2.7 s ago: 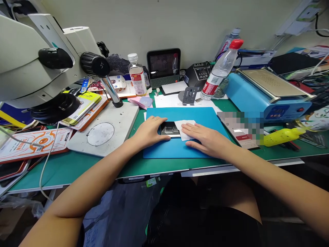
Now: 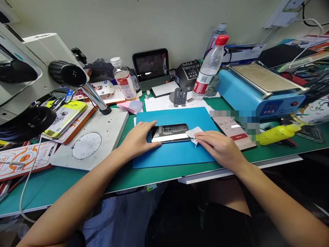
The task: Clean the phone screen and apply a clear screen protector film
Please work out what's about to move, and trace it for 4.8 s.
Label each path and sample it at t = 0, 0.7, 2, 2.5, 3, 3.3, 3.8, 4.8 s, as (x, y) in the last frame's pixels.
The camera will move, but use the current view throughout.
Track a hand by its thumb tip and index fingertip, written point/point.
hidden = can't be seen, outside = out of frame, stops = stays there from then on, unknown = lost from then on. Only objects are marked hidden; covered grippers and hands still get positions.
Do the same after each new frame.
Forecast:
black-screen smartphone: (171, 133) (172, 134) (170, 134) (170, 134) (170, 133) (171, 134) (171, 134) (152, 127)
white cleaning wipe: (195, 134) (189, 128) (192, 127) (199, 121) stops
left hand: (160, 143)/(157, 122) (160, 142)/(158, 121) (157, 144)/(153, 127) (162, 142)/(157, 125) (161, 143)/(163, 124) (159, 143)/(165, 124) (161, 144)/(165, 125) (163, 153)/(153, 107)
right hand: (200, 140)/(192, 139) (189, 129)/(190, 134) (195, 124)/(195, 127) (202, 124)/(196, 118) (190, 128)/(188, 125) (189, 129)/(190, 125) (177, 140)/(178, 118) (160, 117)/(154, 117)

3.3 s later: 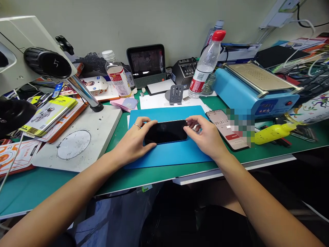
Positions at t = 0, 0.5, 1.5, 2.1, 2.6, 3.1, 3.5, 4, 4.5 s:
black-screen smartphone: (166, 132) (165, 132) (143, 123) (160, 118) (165, 117) (164, 118) (165, 116) stops
left hand: (153, 141)/(159, 121) (154, 142)/(159, 122) (155, 151)/(145, 101) (172, 146)/(165, 97) (172, 143)/(161, 98) (173, 143)/(164, 100) (177, 138)/(167, 100) (176, 135)/(169, 101) (175, 132)/(167, 103)
right hand: (184, 126)/(185, 122) (171, 138)/(173, 115) (153, 112)/(147, 113) (161, 125)/(154, 96) (167, 122)/(156, 95) (165, 128)/(154, 99) (169, 121)/(160, 97) (169, 120)/(161, 101) (170, 121)/(161, 100)

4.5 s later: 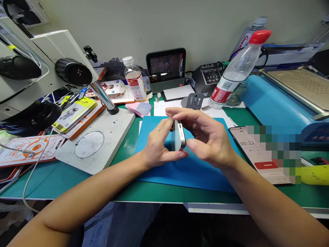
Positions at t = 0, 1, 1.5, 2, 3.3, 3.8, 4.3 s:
black-screen smartphone: (179, 135) (178, 133) (178, 133) (178, 133) (175, 132) (172, 132) (170, 132)
left hand: (188, 155)/(182, 119) (188, 156)/(184, 116) (187, 157)/(184, 115) (186, 157)/(185, 116) (185, 154)/(179, 114) (186, 152)/(174, 116) (183, 150)/(170, 115)
right hand: (183, 142)/(175, 119) (185, 144)/(188, 125) (185, 144)/(187, 132) (186, 143)/(188, 134) (181, 144)/(182, 109) (182, 142)/(185, 110) (181, 145)/(175, 113)

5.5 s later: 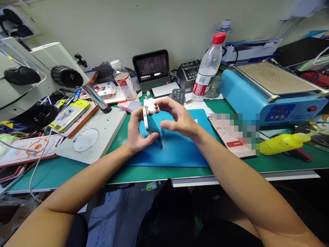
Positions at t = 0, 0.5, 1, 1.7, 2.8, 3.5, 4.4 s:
black-screen smartphone: (151, 126) (157, 127) (159, 136) (159, 137) (159, 137) (161, 136) (157, 137)
white cleaning wipe: hidden (188, 130) (188, 130) (188, 130) (189, 126) (148, 131) (161, 138)
clear screen protector: (162, 120) (181, 99) (174, 101) (158, 109) (159, 120) stops
left hand: (159, 136)/(149, 109) (162, 136)/(152, 107) (152, 148)/(148, 128) (159, 125)/(150, 103) (142, 121)/(141, 128) (141, 126)/(138, 135) (142, 125)/(139, 134)
right hand: (159, 126)/(155, 105) (175, 97)/(183, 78) (165, 106)/(174, 85) (161, 111)/(167, 92) (187, 126)/(185, 128) (131, 158)/(145, 131) (151, 154)/(162, 133)

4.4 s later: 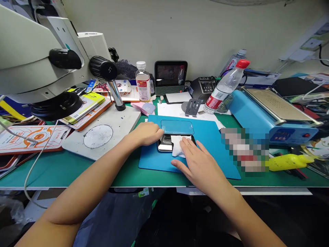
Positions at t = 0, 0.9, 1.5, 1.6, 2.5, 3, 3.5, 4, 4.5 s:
white cleaning wipe: (179, 145) (173, 138) (185, 143) (183, 143) (181, 140) (175, 157) (176, 148) (190, 154) (195, 150)
right hand: (171, 160)/(179, 140) (154, 155)/(173, 133) (171, 162)/(183, 140) (170, 159)/(185, 138) (162, 154)/(182, 135) (167, 174)/(177, 151) (152, 166)/(167, 142) (170, 171)/(180, 148) (171, 164)/(188, 141)

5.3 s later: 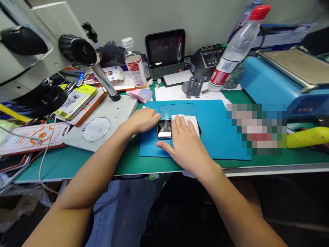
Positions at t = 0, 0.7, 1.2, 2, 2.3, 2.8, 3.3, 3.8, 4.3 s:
white cleaning wipe: (186, 125) (165, 123) (191, 137) (198, 128) (186, 124) (180, 133) (170, 132) (195, 125) (173, 130)
left hand: (158, 115)/(152, 126) (155, 114)/(150, 123) (155, 116)/(149, 126) (158, 118)/(151, 128) (157, 116)/(151, 126) (154, 112)/(151, 121) (151, 108)/(148, 117) (155, 114)/(151, 123) (154, 112)/(150, 123)
right hand: (154, 140)/(172, 117) (140, 148)/(148, 121) (169, 160)/(179, 133) (173, 150)/(187, 127) (156, 143)/(172, 119) (160, 156)/(167, 130) (149, 162)/(157, 133) (169, 139)/(185, 119) (151, 161)/(160, 132)

